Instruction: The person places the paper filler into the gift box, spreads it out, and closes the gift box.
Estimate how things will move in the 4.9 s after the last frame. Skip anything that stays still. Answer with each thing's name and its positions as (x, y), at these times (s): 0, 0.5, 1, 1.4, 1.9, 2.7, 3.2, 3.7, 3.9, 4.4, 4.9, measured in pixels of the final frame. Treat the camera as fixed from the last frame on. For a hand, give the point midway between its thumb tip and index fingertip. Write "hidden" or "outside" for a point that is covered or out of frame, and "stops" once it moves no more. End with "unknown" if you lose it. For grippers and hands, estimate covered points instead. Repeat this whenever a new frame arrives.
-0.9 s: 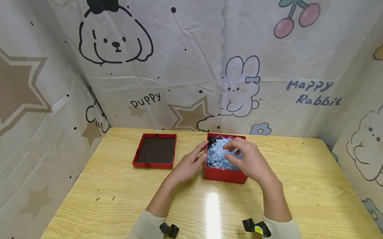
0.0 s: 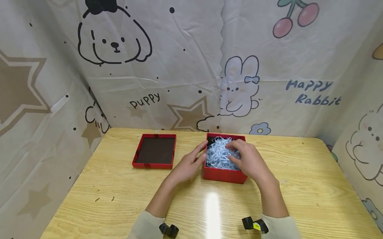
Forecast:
light blue shredded paper filler: (222, 153) (221, 152) (220, 153) (218, 151) (218, 152) (217, 149) (214, 152) (215, 151) (215, 152) (217, 153) (218, 153)
right hand: (225, 152) (226, 140) (221, 151) (214, 153) (219, 149) (215, 159) (218, 150) (214, 152) (213, 155) (221, 151) (229, 147)

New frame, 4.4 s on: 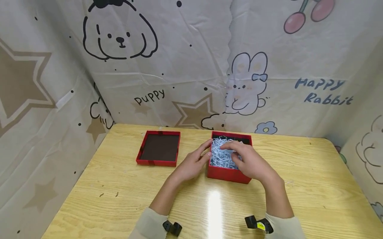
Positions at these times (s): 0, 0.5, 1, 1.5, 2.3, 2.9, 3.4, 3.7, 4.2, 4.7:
red gift box lid with ribbon bow: (159, 148) (159, 148) (159, 148) (159, 148) (159, 148) (167, 138) (206, 138) (226, 141) (234, 137) (243, 133)
left hand: (211, 145) (211, 145) (210, 144) (159, 129) (142, 146) (150, 137) (183, 135) (201, 140) (207, 141) (215, 143)
right hand: (226, 150) (235, 146) (234, 150) (197, 141) (174, 158) (187, 146) (228, 136) (248, 138) (257, 135) (268, 134)

